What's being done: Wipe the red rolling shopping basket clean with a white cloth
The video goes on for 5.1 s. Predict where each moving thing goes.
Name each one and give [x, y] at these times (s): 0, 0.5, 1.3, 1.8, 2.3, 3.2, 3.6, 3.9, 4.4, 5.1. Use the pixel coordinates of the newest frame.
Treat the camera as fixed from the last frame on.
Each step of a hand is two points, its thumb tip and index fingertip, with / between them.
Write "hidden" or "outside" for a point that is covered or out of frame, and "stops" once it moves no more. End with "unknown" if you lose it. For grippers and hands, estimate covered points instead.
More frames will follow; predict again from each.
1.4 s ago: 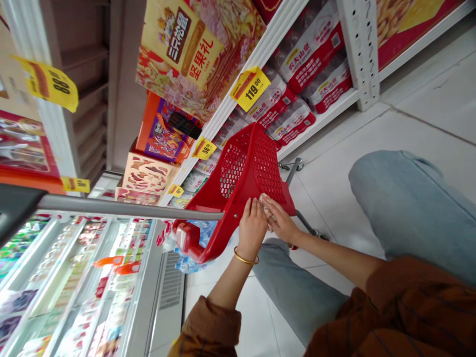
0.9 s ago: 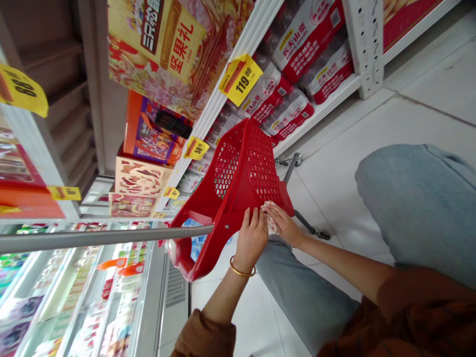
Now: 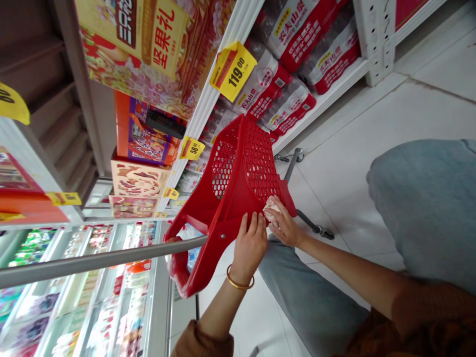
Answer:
white cloth: [271, 209] [271, 204] [287, 206] [288, 204] [280, 206] [268, 193] [277, 196] [282, 197] [291, 202] [273, 193]
left hand: [264, 232]/[265, 219] [264, 232]/[266, 217] [270, 228]/[271, 214] [273, 223]/[272, 208] [272, 221]/[273, 206] [271, 215]/[270, 200] [276, 213]/[274, 198] [279, 213]/[278, 200] [278, 214]/[273, 197] [273, 209]/[270, 194]
right hand: [271, 226]/[265, 209] [268, 213]/[261, 201] [285, 215]/[280, 204] [285, 210]/[281, 199] [277, 214]/[273, 201] [271, 201]/[265, 190] [273, 203]/[268, 192] [279, 203]/[274, 194] [293, 203]/[289, 195] [272, 201]/[266, 193]

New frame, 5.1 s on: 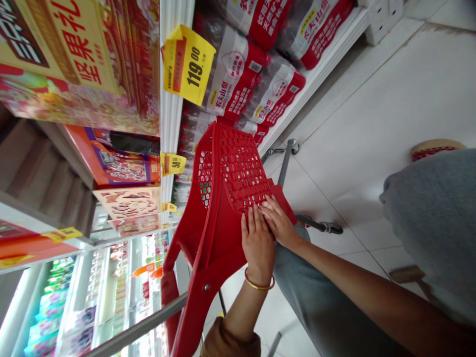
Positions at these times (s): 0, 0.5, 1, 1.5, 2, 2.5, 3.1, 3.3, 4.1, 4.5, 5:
red rolling shopping basket: [221, 214] [221, 216] [222, 215] [222, 217] [221, 217] [221, 216] [218, 214] [218, 214] [218, 214] [221, 208] [223, 203]
white cloth: [266, 205] [268, 206] [266, 217] [252, 211] [256, 225] [252, 219] [239, 213] [243, 221] [239, 220] [229, 210] [235, 218]
left hand: [268, 227]/[262, 209] [265, 232]/[255, 211] [262, 235]/[254, 215] [257, 237]/[248, 216] [254, 241]/[243, 221] [253, 243]/[243, 222] [245, 246]/[234, 226] [246, 248]/[234, 227] [242, 250]/[230, 230] [240, 264]/[229, 240] [235, 261]/[231, 237]
right hand: [266, 217]/[259, 207] [270, 211]/[261, 201] [263, 225]/[256, 216] [253, 222]/[243, 211] [260, 231]/[247, 225] [254, 232]/[240, 224] [241, 226]/[228, 215] [246, 237]/[230, 227] [240, 240]/[224, 231] [231, 229]/[215, 218] [234, 238]/[219, 229]

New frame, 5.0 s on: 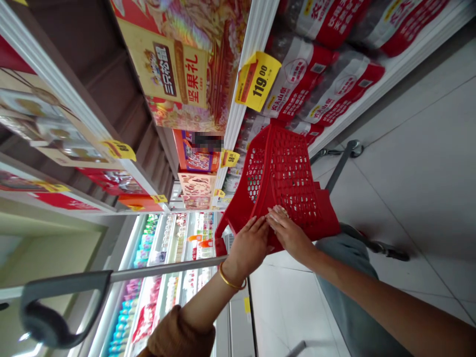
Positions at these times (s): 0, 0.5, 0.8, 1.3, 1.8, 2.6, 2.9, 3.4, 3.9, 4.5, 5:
white cloth: [278, 211] [280, 194] [281, 187] [285, 201] [288, 188] [290, 191] [290, 195] [296, 206] [300, 195] [305, 184] [309, 200]
left hand: [274, 245]/[273, 226] [274, 212]/[273, 196] [274, 211]/[272, 193] [280, 212]/[274, 196] [282, 210]/[276, 194] [289, 209]/[280, 195] [287, 211]/[280, 195] [287, 211]/[283, 194] [289, 212]/[285, 194] [289, 214]/[291, 199] [286, 219]/[291, 206]
right hand: [276, 227]/[264, 217] [285, 202]/[274, 190] [277, 200]/[267, 190] [287, 212]/[275, 206] [284, 200]/[274, 189] [296, 199]/[287, 184] [296, 203]/[285, 189] [303, 210]/[289, 198] [303, 205]/[292, 192] [312, 193]/[301, 178] [314, 211]/[302, 199]

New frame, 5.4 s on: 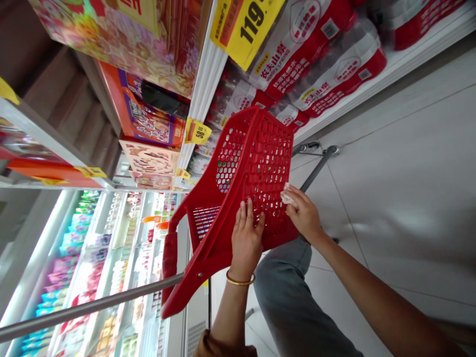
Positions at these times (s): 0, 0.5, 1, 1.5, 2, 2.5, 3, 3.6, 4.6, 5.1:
red rolling shopping basket: [238, 198] [237, 201] [236, 204] [232, 214] [231, 219] [229, 222] [229, 222] [235, 211] [245, 197] [246, 198]
white cloth: [287, 195] [282, 178] [279, 187] [270, 177] [265, 187] [271, 187] [278, 187] [282, 187] [281, 192] [278, 171]
left hand: [254, 227]/[265, 214] [262, 217]/[265, 195] [260, 207]/[261, 189] [257, 208]/[259, 192] [256, 211]/[258, 192] [254, 211]/[254, 197] [251, 208]/[251, 195] [261, 212]/[262, 196] [269, 219]/[274, 202] [269, 216]/[273, 206]
right hand: [292, 203]/[283, 191] [283, 188]/[278, 169] [277, 201]/[270, 187] [275, 187]/[265, 172] [266, 202]/[256, 192] [276, 194]/[265, 184] [283, 194]/[272, 183] [288, 197]/[280, 182] [279, 214]/[273, 201] [271, 194]/[263, 179]

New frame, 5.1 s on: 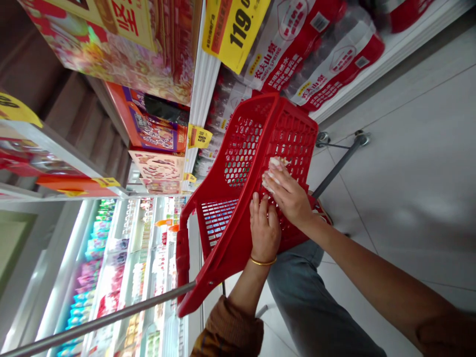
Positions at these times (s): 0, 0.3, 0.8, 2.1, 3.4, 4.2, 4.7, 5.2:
white cloth: [276, 169] [276, 187] [267, 166] [276, 143] [286, 144] [298, 162] [296, 148] [291, 168]
left hand: [272, 212]/[275, 202] [273, 213]/[275, 202] [270, 215]/[267, 203] [274, 194]/[269, 169] [274, 197]/[268, 176] [275, 197]/[268, 175] [273, 197]/[270, 175] [278, 185]/[266, 167]
right hand: [272, 191]/[262, 177] [275, 209]/[267, 195] [268, 185]/[256, 171] [276, 158]/[264, 139] [284, 160]/[274, 141] [298, 173]/[289, 158] [290, 165]/[284, 146] [287, 186]/[277, 174]

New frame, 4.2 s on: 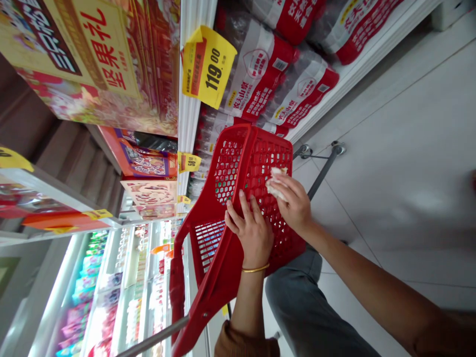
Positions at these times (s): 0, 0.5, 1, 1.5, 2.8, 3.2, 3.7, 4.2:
white cloth: [277, 182] [273, 170] [272, 188] [283, 152] [285, 175] [281, 191] [273, 170] [276, 191]
left hand: [262, 217]/[253, 196] [260, 217]/[254, 196] [262, 206]/[249, 190] [265, 192]/[255, 170] [266, 192]/[262, 174] [265, 199]/[262, 183] [262, 200]/[252, 180] [259, 200]/[251, 181]
right hand: [279, 193]/[268, 180] [271, 186]/[261, 170] [271, 205]/[260, 195] [286, 167]/[277, 147] [279, 192]/[274, 177] [281, 204]/[272, 194] [267, 182]/[264, 164] [271, 209]/[265, 195]

